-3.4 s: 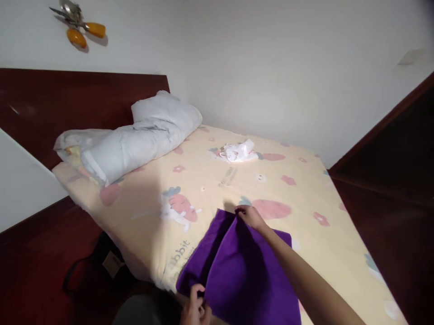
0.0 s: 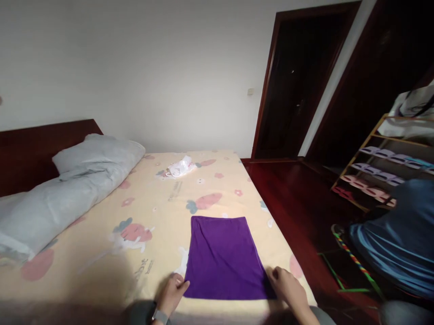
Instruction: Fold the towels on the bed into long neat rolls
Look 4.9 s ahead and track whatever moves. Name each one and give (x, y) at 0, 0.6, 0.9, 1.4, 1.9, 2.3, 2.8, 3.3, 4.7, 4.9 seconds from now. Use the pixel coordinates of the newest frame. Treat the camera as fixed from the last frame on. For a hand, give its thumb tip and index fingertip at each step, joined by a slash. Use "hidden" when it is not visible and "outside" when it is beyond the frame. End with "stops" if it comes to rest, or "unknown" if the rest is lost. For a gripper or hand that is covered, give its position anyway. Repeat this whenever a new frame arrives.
right hand: (269, 268)/(271, 277) (250, 225)/(251, 228) (250, 226)/(252, 231) (251, 229)/(255, 236) (255, 256)/(261, 264) (268, 278)/(270, 282) (276, 291)/(271, 292) (276, 308)/(267, 300) (272, 283)/(269, 278) (270, 286)/(268, 283)

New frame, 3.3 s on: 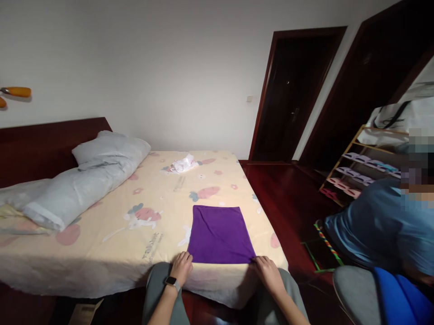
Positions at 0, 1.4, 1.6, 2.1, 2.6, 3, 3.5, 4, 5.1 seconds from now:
left hand: (187, 263)/(192, 263) (187, 248)/(188, 247) (188, 251)/(188, 249) (187, 251)/(188, 249) (204, 262)/(209, 253) (213, 270)/(216, 253) (201, 263)/(205, 251) (190, 261)/(197, 254) (190, 249)/(189, 248)
right hand: (257, 266)/(252, 262) (256, 251)/(255, 250) (254, 253)/(253, 253) (254, 253)/(255, 253) (253, 254)/(253, 249) (228, 270)/(222, 255) (248, 268)/(241, 254) (256, 265)/(245, 254) (253, 252)/(254, 251)

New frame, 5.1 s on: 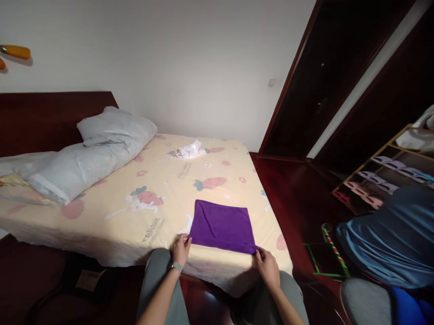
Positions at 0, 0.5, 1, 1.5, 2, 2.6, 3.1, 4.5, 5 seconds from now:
left hand: (191, 238)/(190, 236) (188, 237)/(189, 235) (192, 240)/(194, 235) (212, 257)/(217, 243) (201, 249)/(208, 239) (189, 250)/(202, 244) (188, 251)/(197, 243) (193, 235)/(191, 238) (190, 238)/(189, 236)
right hand: (257, 250)/(257, 248) (262, 250)/(260, 249) (259, 251)/(258, 248) (244, 258)/(240, 244) (244, 261)/(238, 247) (261, 263)/(249, 251) (259, 262)/(254, 253) (255, 247)/(256, 252) (257, 250)/(258, 249)

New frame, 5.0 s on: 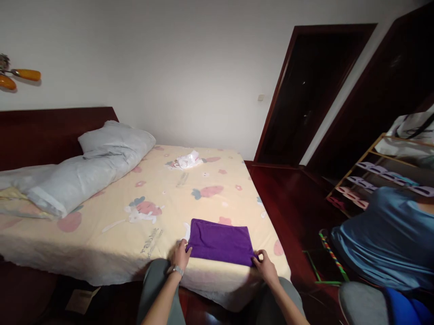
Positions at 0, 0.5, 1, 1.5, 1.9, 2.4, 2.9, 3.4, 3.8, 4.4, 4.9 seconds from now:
left hand: (188, 248)/(188, 246) (218, 270)/(222, 252) (191, 257)/(198, 248) (190, 251)/(192, 246) (192, 242)/(191, 245) (195, 239)/(189, 240) (189, 242)/(188, 241) (217, 261)/(221, 246) (193, 253)/(202, 240) (191, 242)/(191, 237) (192, 234)/(192, 230)
right hand: (255, 257)/(256, 256) (229, 272)/(223, 255) (257, 268)/(247, 253) (256, 259)/(254, 254) (253, 251)/(252, 253) (251, 246)/(253, 255) (252, 249)/(255, 251) (229, 264)/(223, 249) (250, 263)/(245, 247) (254, 251)/(254, 247) (253, 244)/(253, 242)

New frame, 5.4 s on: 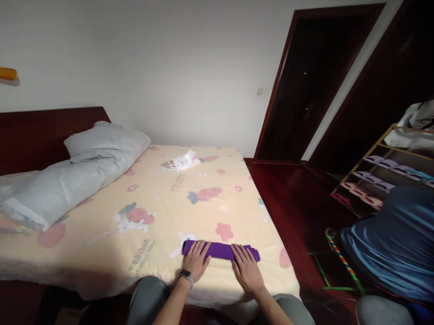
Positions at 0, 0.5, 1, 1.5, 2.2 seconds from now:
left hand: (208, 257)/(210, 242) (198, 261)/(202, 245) (196, 261)/(201, 244) (196, 260)/(201, 244) (191, 256)/(195, 240)
right hand: (234, 263)/(231, 247) (255, 275)/(259, 253) unknown

